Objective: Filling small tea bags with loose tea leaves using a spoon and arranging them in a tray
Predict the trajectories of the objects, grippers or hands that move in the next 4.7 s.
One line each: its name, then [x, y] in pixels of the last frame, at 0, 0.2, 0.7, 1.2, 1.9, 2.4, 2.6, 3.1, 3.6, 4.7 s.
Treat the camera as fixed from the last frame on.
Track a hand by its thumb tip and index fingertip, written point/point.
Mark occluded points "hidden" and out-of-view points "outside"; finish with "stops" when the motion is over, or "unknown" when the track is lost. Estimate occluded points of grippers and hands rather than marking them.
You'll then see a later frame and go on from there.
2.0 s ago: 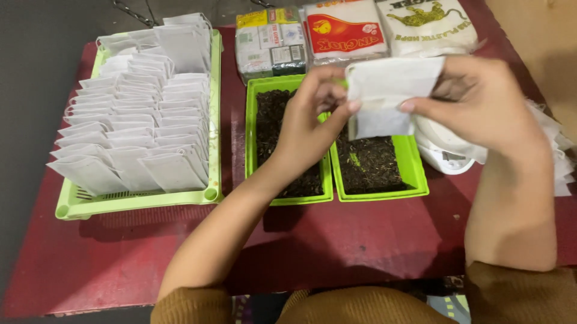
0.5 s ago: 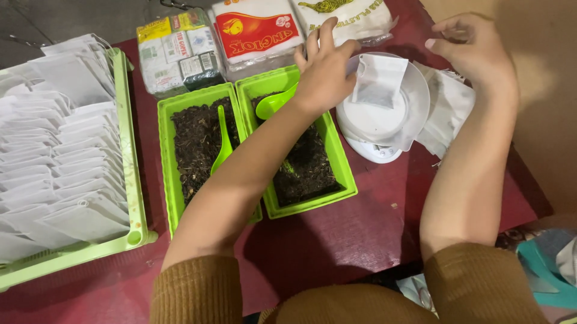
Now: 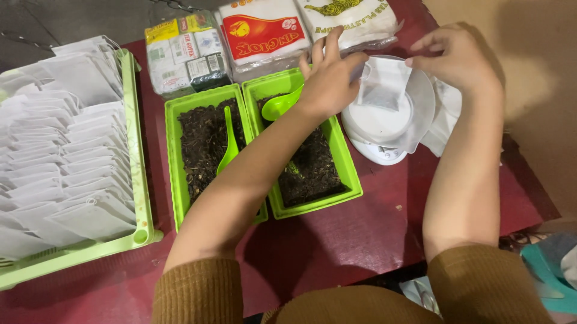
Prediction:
filled white tea bag: [382, 84] [383, 84] [384, 82] [363, 74] [195, 135] [104, 132] [83, 115] [59, 79] [76, 88] [87, 86]
left hand: [352, 84]/[368, 62] [352, 87]/[364, 60] [351, 89]/[359, 64] [358, 78]/[359, 64] [197, 149]/[179, 113] [79, 129]/[56, 92] [48, 105]/[50, 103] [28, 72]/[16, 55] [38, 69]/[42, 67] [185, 136]/[180, 114]
right hand: [408, 65]/[412, 53] [403, 71]/[409, 65] [410, 64]/[413, 63] [387, 59]/[396, 54] [212, 139]/[183, 81] [103, 104]/[105, 102] [75, 85]/[74, 85] [56, 59]/[52, 56] [62, 67]/[61, 65] [238, 124]/[242, 110]

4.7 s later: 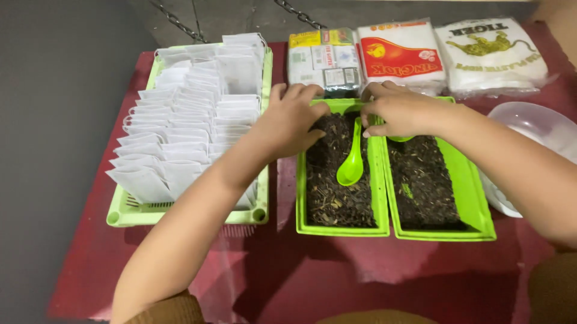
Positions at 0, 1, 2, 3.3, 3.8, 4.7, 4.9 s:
white drawstring tea bag: hidden hidden outside [397, 160] [396, 168] [406, 172] [411, 185]
green plastic spoon: [353, 157] [371, 112] stops
left hand: [318, 135]/[322, 115] [360, 137]/[361, 120] outside [409, 164]/[422, 117] [396, 169]/[393, 160] [391, 158]/[396, 148] [406, 172]/[403, 166]
right hand: [366, 136]/[370, 124] [418, 93]/[418, 87] outside [422, 153]/[420, 146] [425, 178]/[422, 173] [433, 172]/[416, 160] [421, 176]/[419, 169]

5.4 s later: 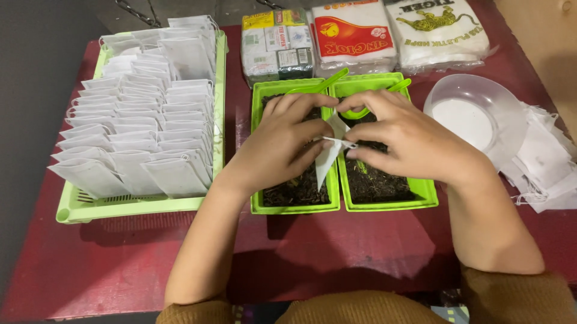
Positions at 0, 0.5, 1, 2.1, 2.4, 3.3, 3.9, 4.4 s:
white drawstring tea bag: [331, 148] [336, 155] [337, 163] [342, 132] [343, 129] [343, 128] [309, 120] [274, 122]
left hand: [328, 144]/[327, 142] [347, 170]/[343, 150] [338, 166]/[333, 150] [346, 172]/[344, 107] [347, 170]/[344, 114] [337, 158]/[331, 98] [321, 142]/[316, 83] [298, 122]/[273, 85]
right hand: [352, 159]/[348, 147] [350, 156]/[350, 149] [349, 162]/[352, 153] [356, 132]/[369, 131] [355, 130]/[365, 130] [356, 124]/[369, 123] [329, 137]/[314, 127] [334, 94]/[320, 76]

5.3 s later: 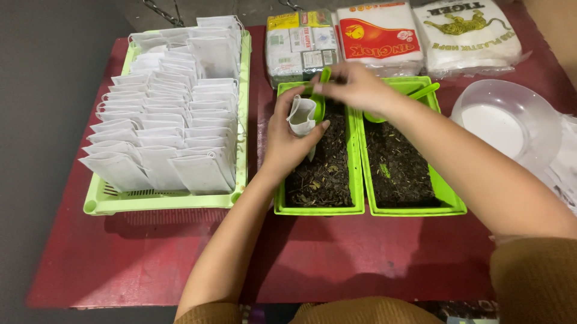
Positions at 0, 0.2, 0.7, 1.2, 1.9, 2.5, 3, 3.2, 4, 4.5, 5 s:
green plastic spoon: [320, 94] [323, 98] [337, 111] [342, 119] [364, 77] [318, 103] [357, 85] [341, 119] [343, 136] [358, 112] [360, 98]
left hand: [324, 124]/[304, 89] [325, 123]/[302, 86] [325, 124]/[302, 86] [325, 124]/[304, 86] [328, 126]/[308, 91] [329, 130]/[302, 90] [323, 123]/[295, 85] [323, 123]/[293, 81] [325, 124]/[296, 84] [326, 127]/[297, 84] [331, 132]/[305, 88]
right hand: [313, 89]/[311, 82] [325, 95]/[320, 91] [347, 109]/[341, 105] [345, 113]/[341, 111] [375, 58]/[368, 63] [325, 110]/[312, 101] [373, 75]/[369, 73] [352, 116]/[342, 112] [346, 136]/[340, 128] [376, 102]/[366, 101] [385, 74]/[371, 81]

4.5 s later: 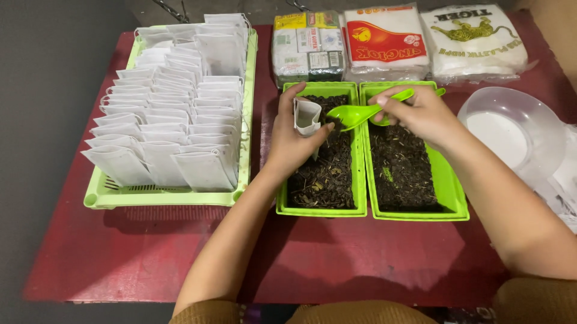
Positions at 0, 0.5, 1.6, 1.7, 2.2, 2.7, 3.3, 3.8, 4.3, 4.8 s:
white drawstring tea bag: [307, 121] [312, 122] [315, 126] [315, 126] [302, 117] [306, 117] [304, 117] [314, 123] [323, 133] [299, 115]
green plastic spoon: [366, 111] [371, 95] [325, 127] [325, 125] [360, 129] [346, 156] [356, 152] [389, 105] [364, 111] [369, 126]
left hand: [330, 126]/[302, 82] [335, 131]/[310, 86] [333, 136]/[314, 87] [337, 135]/[314, 86] [325, 119]/[293, 81] [329, 121]/[293, 77] [325, 119]/[287, 75] [337, 132]/[308, 84] [348, 142]/[321, 85] [322, 115]/[284, 78]
right hand: [380, 103]/[371, 102] [391, 74]/[377, 81] [341, 139]/[324, 130] [344, 137]/[330, 127] [369, 129]/[359, 120] [352, 154]/[347, 147] [372, 133]/[363, 137] [424, 83]/[405, 91] [380, 122]/[370, 106] [395, 119]/[388, 118]

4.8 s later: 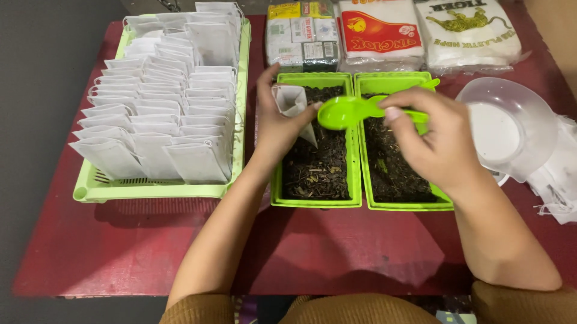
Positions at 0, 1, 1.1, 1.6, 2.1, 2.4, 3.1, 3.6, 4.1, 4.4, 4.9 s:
white drawstring tea bag: [294, 106] [296, 106] [296, 106] [316, 118] [314, 116] [312, 113] [364, 103] [354, 104] [356, 98] [363, 88] [359, 89]
green plastic spoon: [365, 110] [347, 149] [355, 139] [369, 91] [348, 84] [331, 83] [331, 83] [331, 83] [331, 83] hidden hidden
left hand: [317, 106]/[278, 67] [321, 106]/[281, 69] [321, 107]/[282, 68] [340, 132]/[314, 77] [341, 126]/[310, 74] [348, 132]/[297, 69] [359, 140]/[356, 102] [356, 135]/[350, 119] [354, 121]/[350, 114] [360, 115]/[356, 109] [366, 129]/[360, 95]
right hand: [391, 108]/[384, 107] [356, 135]/[350, 137] [372, 121]/[362, 124] [401, 79]/[391, 81] [379, 103]/[370, 92] [370, 101]/[365, 78] [373, 118]/[364, 99] [362, 125]/[352, 111] [362, 125]/[356, 113] [382, 111]/[377, 113] [373, 110]/[381, 113]

